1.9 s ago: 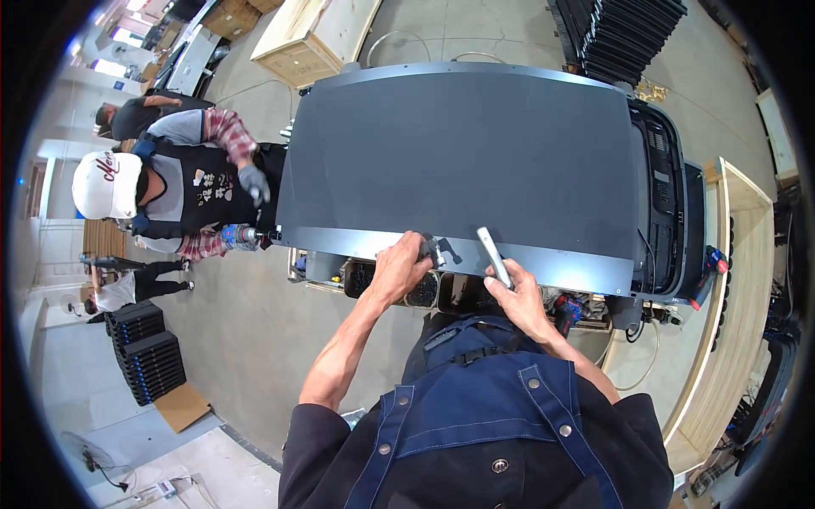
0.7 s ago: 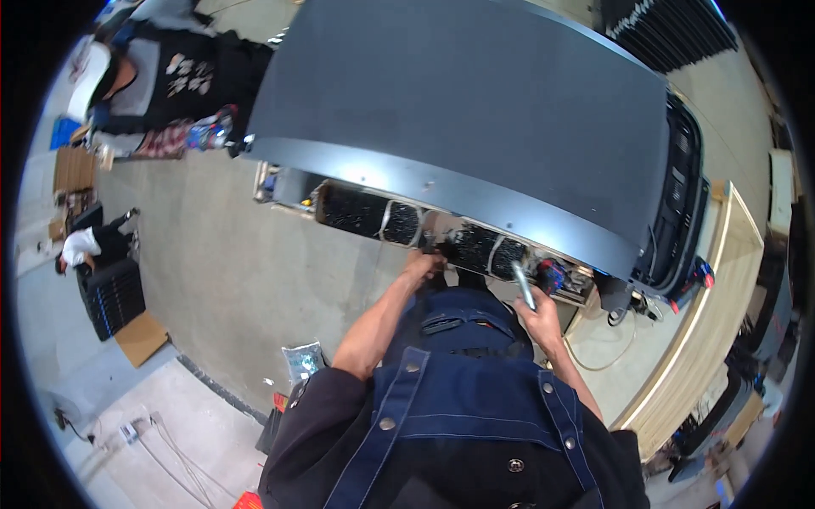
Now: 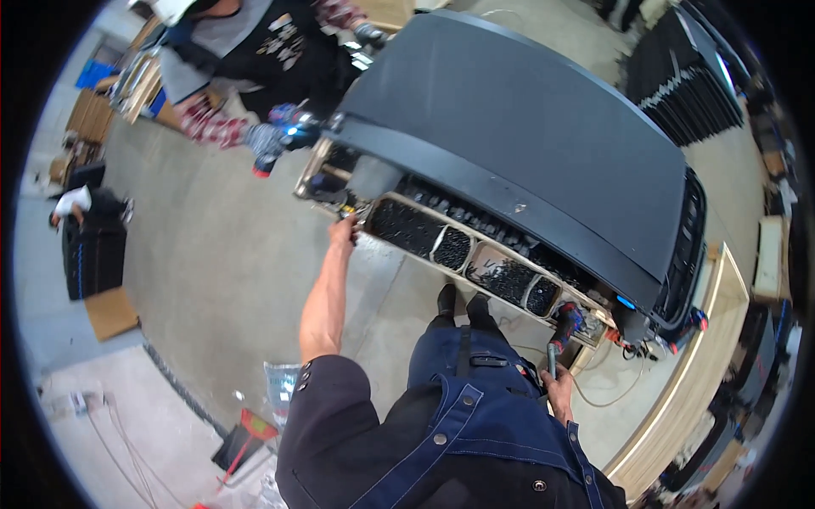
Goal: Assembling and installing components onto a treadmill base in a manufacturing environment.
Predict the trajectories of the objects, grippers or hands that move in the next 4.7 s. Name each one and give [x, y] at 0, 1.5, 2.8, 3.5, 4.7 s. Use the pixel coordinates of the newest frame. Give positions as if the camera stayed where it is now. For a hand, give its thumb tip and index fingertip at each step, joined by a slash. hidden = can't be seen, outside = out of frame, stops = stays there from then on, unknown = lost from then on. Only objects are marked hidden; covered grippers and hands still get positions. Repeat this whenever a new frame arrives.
slim silver utility knife: [553, 363] [605, 419] hidden hidden hidden
steel roller with black pulley: hidden hidden [696, 404] [686, 346] [677, 348]
black rubber drive belt: hidden hidden hidden [664, 266] [689, 338]
left hand: [355, 212]/[355, 218] [669, 495]/[679, 498] [692, 403]/[704, 404] [688, 359]/[685, 351] [678, 349]/[669, 321]
right hand: [544, 372]/[544, 372] [613, 423]/[613, 419] [679, 429]/[674, 417] [661, 266]/[659, 265] [692, 351]/[690, 344]

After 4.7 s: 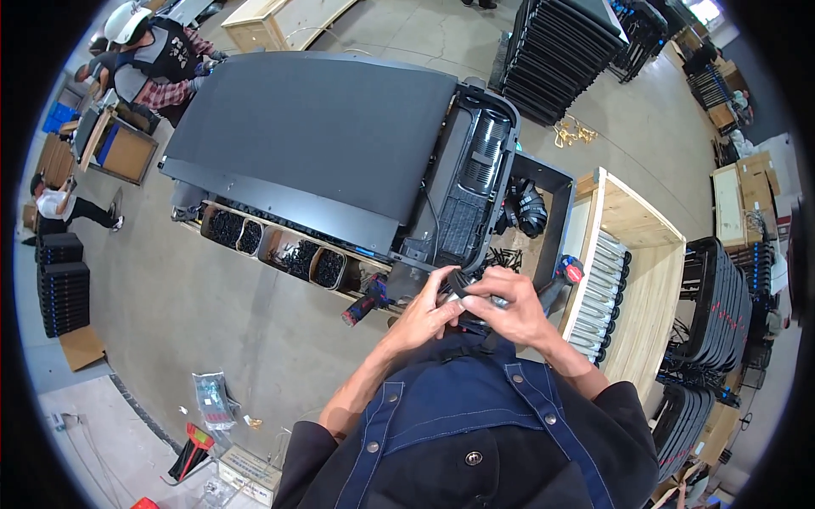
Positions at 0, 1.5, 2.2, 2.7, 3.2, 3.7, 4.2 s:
steel roller with black pulley: [455, 300] [431, 69] [384, 247] [414, 264] [416, 246] [410, 254] [414, 253]
black rubber drive belt: [460, 282] [450, 59] hidden hidden hidden hidden hidden
left hand: [465, 303]/[454, 267] [424, 83]/[426, 70] [381, 264]/[376, 264] [413, 276]/[407, 278] [416, 260]/[400, 256] stops
right hand: [471, 301]/[472, 293] [441, 52]/[453, 74] [434, 63]/[443, 81] [478, 98]/[485, 112] [482, 87]/[488, 100] [479, 260]/[480, 260] [479, 282]/[476, 277]

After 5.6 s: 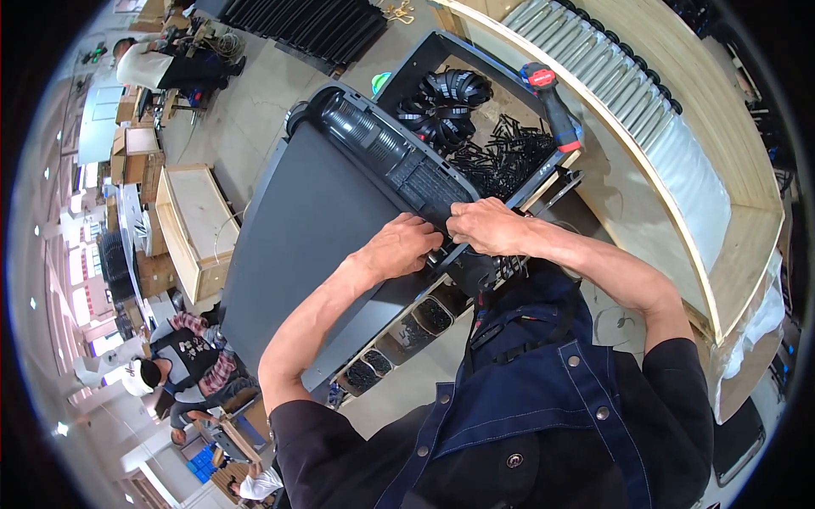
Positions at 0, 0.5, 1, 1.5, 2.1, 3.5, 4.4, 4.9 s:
blue and red cordless drill with long bit: [545, 92] [545, 92] [542, 83] [605, 169] [568, 205] [538, 167] [570, 135] [575, 88]
left hand: [419, 261]/[430, 247] [431, 261]/[432, 248] [435, 261]/[434, 254] [432, 265]/[431, 256] [432, 267]/[433, 257] [441, 255]/[443, 235] [365, 286]/[351, 278] [368, 285]/[353, 277]
right hand: [460, 238]/[461, 235] [463, 250]/[451, 245] [542, 104]/[560, 89] [588, 196]/[587, 170] [567, 238]/[557, 217] [551, 201]/[538, 179] [563, 166]/[555, 146] [558, 107]/[560, 101]

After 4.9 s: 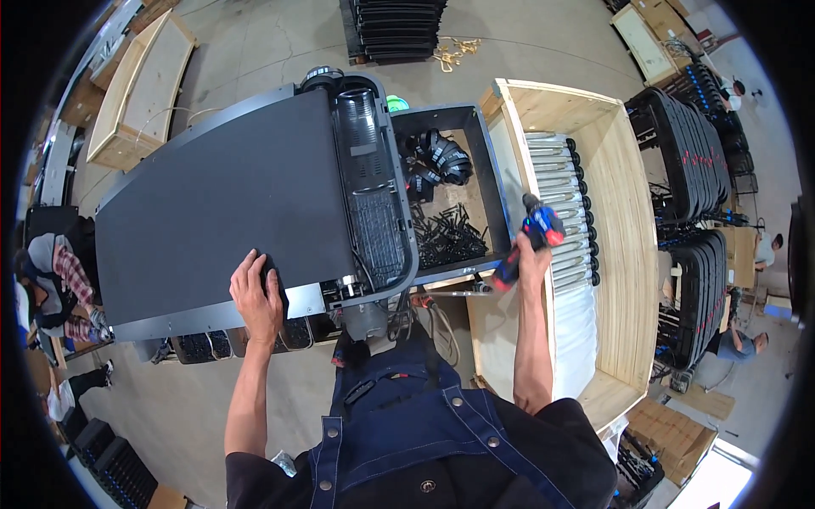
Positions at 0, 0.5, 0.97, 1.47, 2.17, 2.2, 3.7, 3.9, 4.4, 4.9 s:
blue and red cordless drill with long bit: [539, 229] [512, 220] [517, 215] stops
black treadmill base: [248, 206] [248, 206] [248, 206] [230, 202] [167, 179] [173, 173] [239, 220] [234, 230] [246, 219] [246, 219]
black L-shaped bracket: hidden hidden hidden hidden hidden hidden hidden hidden [211, 289] [217, 241]
black L-shaped bracket: hidden hidden hidden hidden hidden hidden hidden hidden [230, 296] [238, 220]
blue and red cordless drill with short bit: [344, 351] [344, 351] [344, 351] [344, 351] [344, 351] [344, 351] [344, 351] [344, 351] [344, 351] [364, 315]
left hand: [269, 274]/[260, 258] [298, 281]/[285, 261] [207, 337]/[180, 313] [161, 323]/[150, 307] unknown
right hand: [516, 233]/[520, 230] [497, 255]/[515, 247] [270, 337]/[279, 326] [230, 295]/[234, 292] [219, 281]/[219, 280] [238, 251]/[234, 250] [301, 291]/[304, 281] [297, 294]/[302, 281] [225, 324]/[233, 311] [356, 331]/[385, 316]

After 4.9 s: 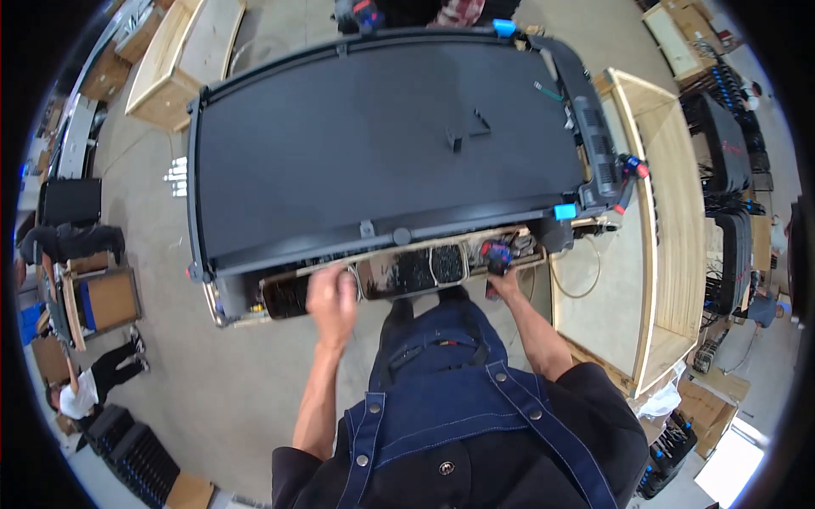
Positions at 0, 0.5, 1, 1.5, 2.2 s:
blue and red cordless drill with short bit: [497, 257] [516, 286] [530, 287] [536, 266] [552, 238]
small black screws: hidden hidden [443, 274] [472, 274] [483, 232]
left hand: [353, 274]/[347, 264] [441, 280]/[439, 278] [443, 271]/[439, 269] [459, 275]/[457, 262] [482, 230]/[470, 205]
right hand: [488, 273]/[511, 260] [525, 299]/[518, 281] [533, 307]/[525, 287] [538, 296]/[528, 281] [547, 277]/[533, 255]

